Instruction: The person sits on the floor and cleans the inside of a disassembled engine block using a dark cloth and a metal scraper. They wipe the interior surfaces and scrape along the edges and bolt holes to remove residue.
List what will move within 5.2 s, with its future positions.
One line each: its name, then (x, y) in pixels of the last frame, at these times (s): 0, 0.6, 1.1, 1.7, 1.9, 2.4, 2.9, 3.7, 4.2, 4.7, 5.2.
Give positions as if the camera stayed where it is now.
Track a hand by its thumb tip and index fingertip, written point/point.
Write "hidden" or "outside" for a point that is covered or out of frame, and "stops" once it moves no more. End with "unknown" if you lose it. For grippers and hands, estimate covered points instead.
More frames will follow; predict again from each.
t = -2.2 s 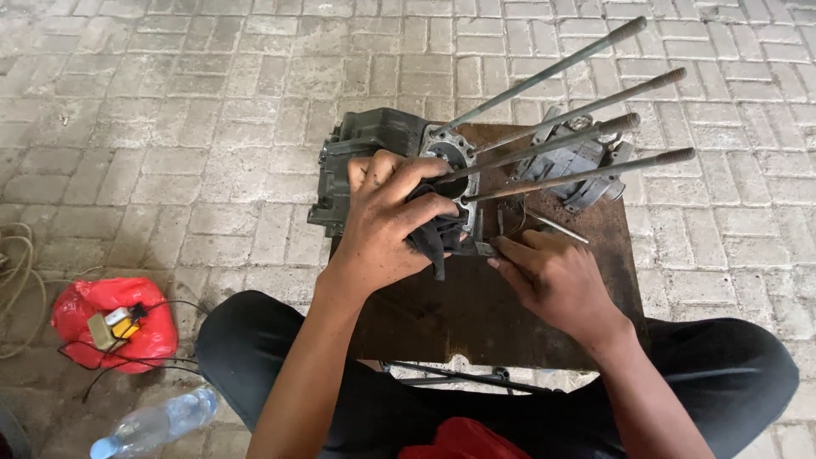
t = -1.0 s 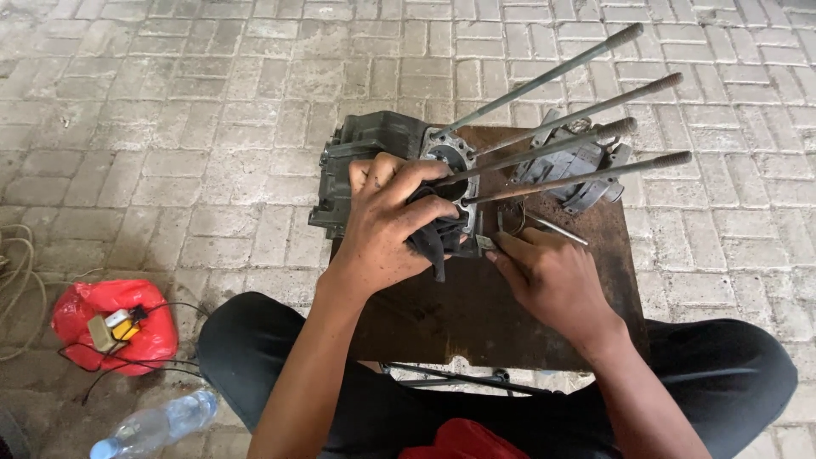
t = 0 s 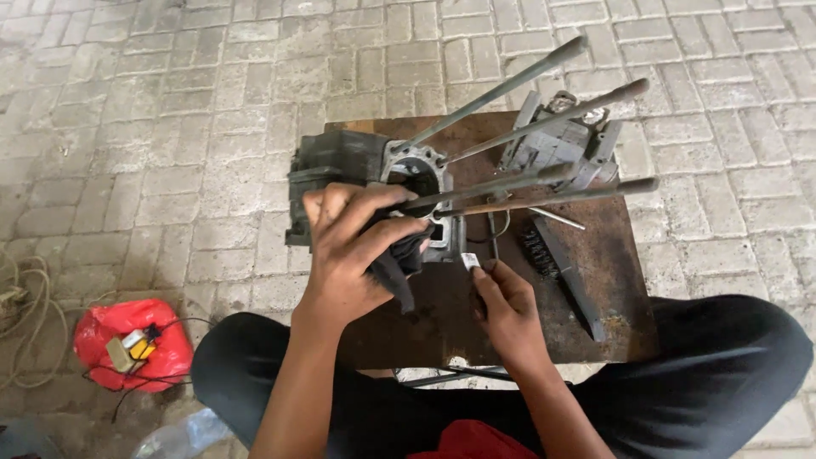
engine crankcase with four long studs: (375, 198) (378, 180) (388, 165) (390, 184) (391, 197) (395, 201) (395, 200) (393, 197) stops
dark cloth: (398, 261) (406, 246) (404, 219) (418, 246) (439, 266) stops
left hand: (433, 239)/(428, 226) (439, 227)/(417, 215) (448, 211)/(413, 196) (447, 226)/(422, 218) (456, 244)/(442, 238) (469, 238)/(450, 232) stops
right hand: (483, 272)/(466, 283) (471, 268)/(470, 284) (476, 276)/(465, 272) (482, 278)/(476, 260) (481, 287)/(480, 256) (484, 279)/(485, 250) (480, 277)/(479, 252) stops

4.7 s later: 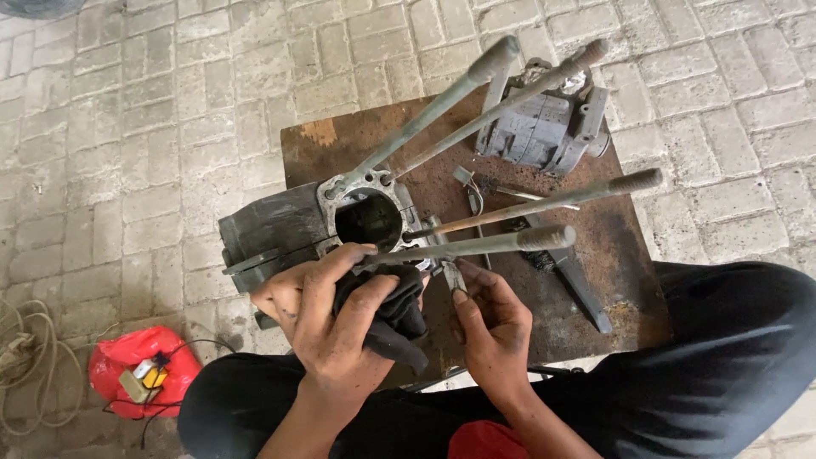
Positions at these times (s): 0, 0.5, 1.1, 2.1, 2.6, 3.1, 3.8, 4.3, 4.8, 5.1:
dark cloth: (395, 320) (394, 318) (390, 312) (385, 308) (385, 309) (388, 311) (385, 311) (387, 309) (389, 310) (380, 307)
left hand: (424, 279)/(398, 279) (421, 282)/(399, 277) (420, 275)/(393, 275) (418, 269)/(388, 269) (417, 273)/(388, 269) (421, 274)/(393, 273) (418, 273)/(387, 271) (415, 275)/(387, 270) (419, 273)/(390, 269) (419, 280)/(391, 261)
right hand: (459, 299)/(458, 269) (453, 303)/(452, 272) (455, 303)/(455, 272) (452, 296)/(451, 266) (456, 305)/(454, 272) (451, 306)/(449, 273) (454, 304)/(448, 276) (456, 304)/(451, 274) (456, 302)/(452, 272) (462, 302)/(471, 257)

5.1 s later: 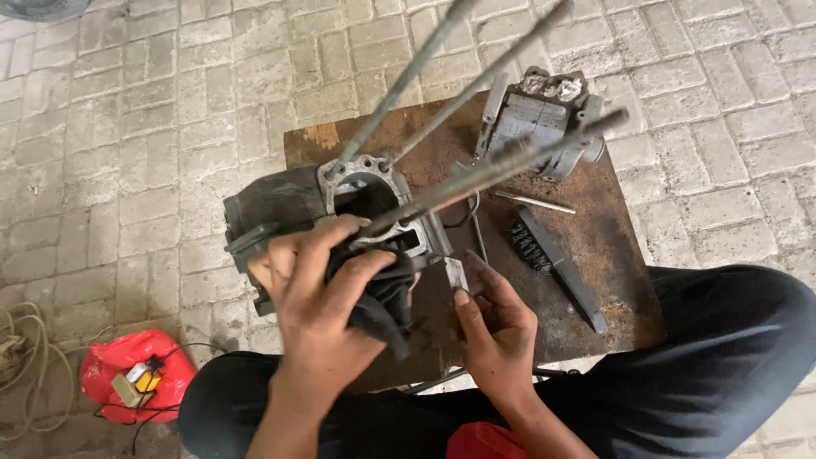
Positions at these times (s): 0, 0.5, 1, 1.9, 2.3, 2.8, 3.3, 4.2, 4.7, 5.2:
small metal scraper blade: (456, 277) (446, 266) (455, 268) (449, 268) (449, 272) (456, 249) (458, 236) (453, 235) stops
left hand: (420, 274)/(393, 253) (395, 286)/(392, 254) (405, 289)/(394, 257) (412, 293)/(398, 260) (413, 294)/(399, 259) (413, 289)/(400, 259) (413, 297)/(397, 259) (410, 289)/(398, 255) stops
right hand: (460, 299)/(470, 256) (449, 282)/(446, 254) (455, 294)/(464, 250) (453, 287)/(445, 264) (451, 297)/(452, 263) (472, 265)/(465, 255) (461, 244)/(465, 237) (461, 244)/(457, 238) (457, 237)/(453, 233) (454, 237)/(451, 234)

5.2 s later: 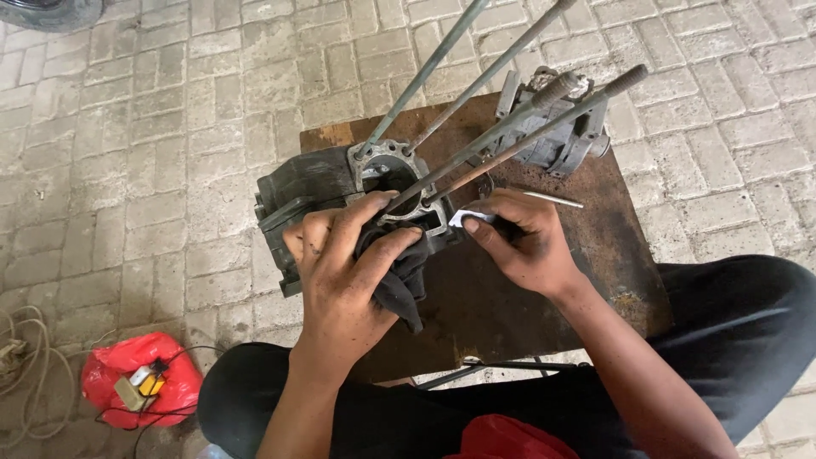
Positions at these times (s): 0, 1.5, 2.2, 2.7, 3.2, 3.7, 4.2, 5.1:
small metal scraper blade: (464, 218) (467, 225) (465, 228) (469, 222) (468, 221) (467, 225) (464, 225) (476, 235)
right hand: (466, 223)/(463, 220) (475, 235)/(475, 225) (472, 233)/(474, 227) (476, 229)/(475, 222) (473, 228)/(473, 227) (472, 231)/(472, 230) (474, 232)/(472, 230) (482, 240)/(483, 239)

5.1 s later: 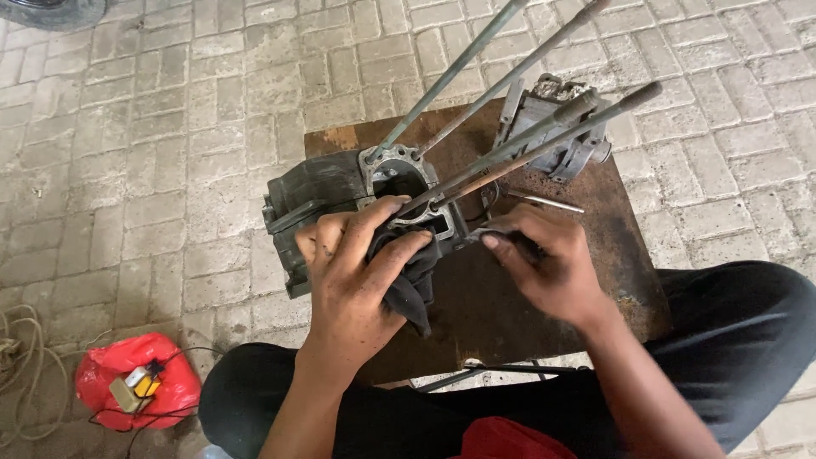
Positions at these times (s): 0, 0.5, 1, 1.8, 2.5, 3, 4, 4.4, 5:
small metal scraper blade: (479, 235) (467, 252) (466, 250) (448, 252) (446, 256) (448, 248) (451, 253) (470, 245) (440, 297)
left hand: (439, 268)/(428, 236) (444, 274)/(429, 237) (438, 273)/(429, 239) (430, 270)/(425, 226) (431, 271)/(425, 229) (433, 269)/(427, 228) (435, 274)/(428, 231) (437, 277)/(427, 233) (441, 285)/(430, 233)
right hand: (486, 240)/(487, 239) (471, 271)/(473, 273) (467, 267)/(471, 276) (449, 267)/(451, 280) (454, 265)/(441, 270) (457, 256)/(443, 271) (459, 263)/(457, 288) (479, 256)/(470, 272) (443, 311)/(440, 310)

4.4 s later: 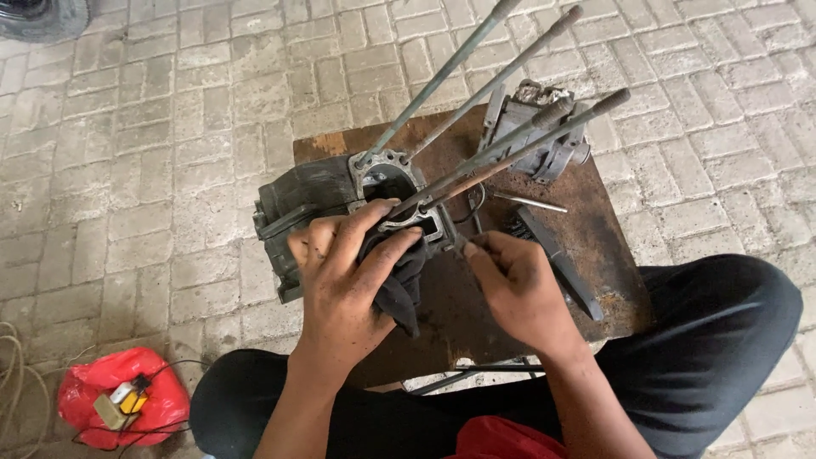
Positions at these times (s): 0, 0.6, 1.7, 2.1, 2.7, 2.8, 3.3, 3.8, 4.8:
engine crankcase with four long studs: (357, 222) (360, 222) (362, 221) (363, 220) (359, 217) (361, 216) (357, 206) (361, 178) (357, 173)
dark cloth: (399, 280) (398, 281) (393, 276) (393, 279) (391, 274) (390, 273) (372, 257) (346, 193) (353, 189)
small metal scraper blade: (462, 244) (433, 292) (468, 270) (444, 260) (460, 238) (456, 236) (470, 229) (447, 248) (441, 232)
left hand: (430, 274)/(420, 231) (434, 282)/(422, 231) (417, 275)/(414, 226) (426, 280)/(414, 225) (399, 256)/(411, 219) (418, 259)/(411, 219) (398, 233)/(392, 215) (381, 156)/(382, 158) (390, 179)/(382, 164)
right hand: (470, 254)/(463, 270) (436, 306)/(433, 304) (465, 279)/(469, 268) (449, 279)/(442, 256) (475, 247)/(466, 237) (470, 245)/(464, 240) (485, 238)/(483, 236) (465, 247)/(463, 250) (452, 250)/(444, 224)

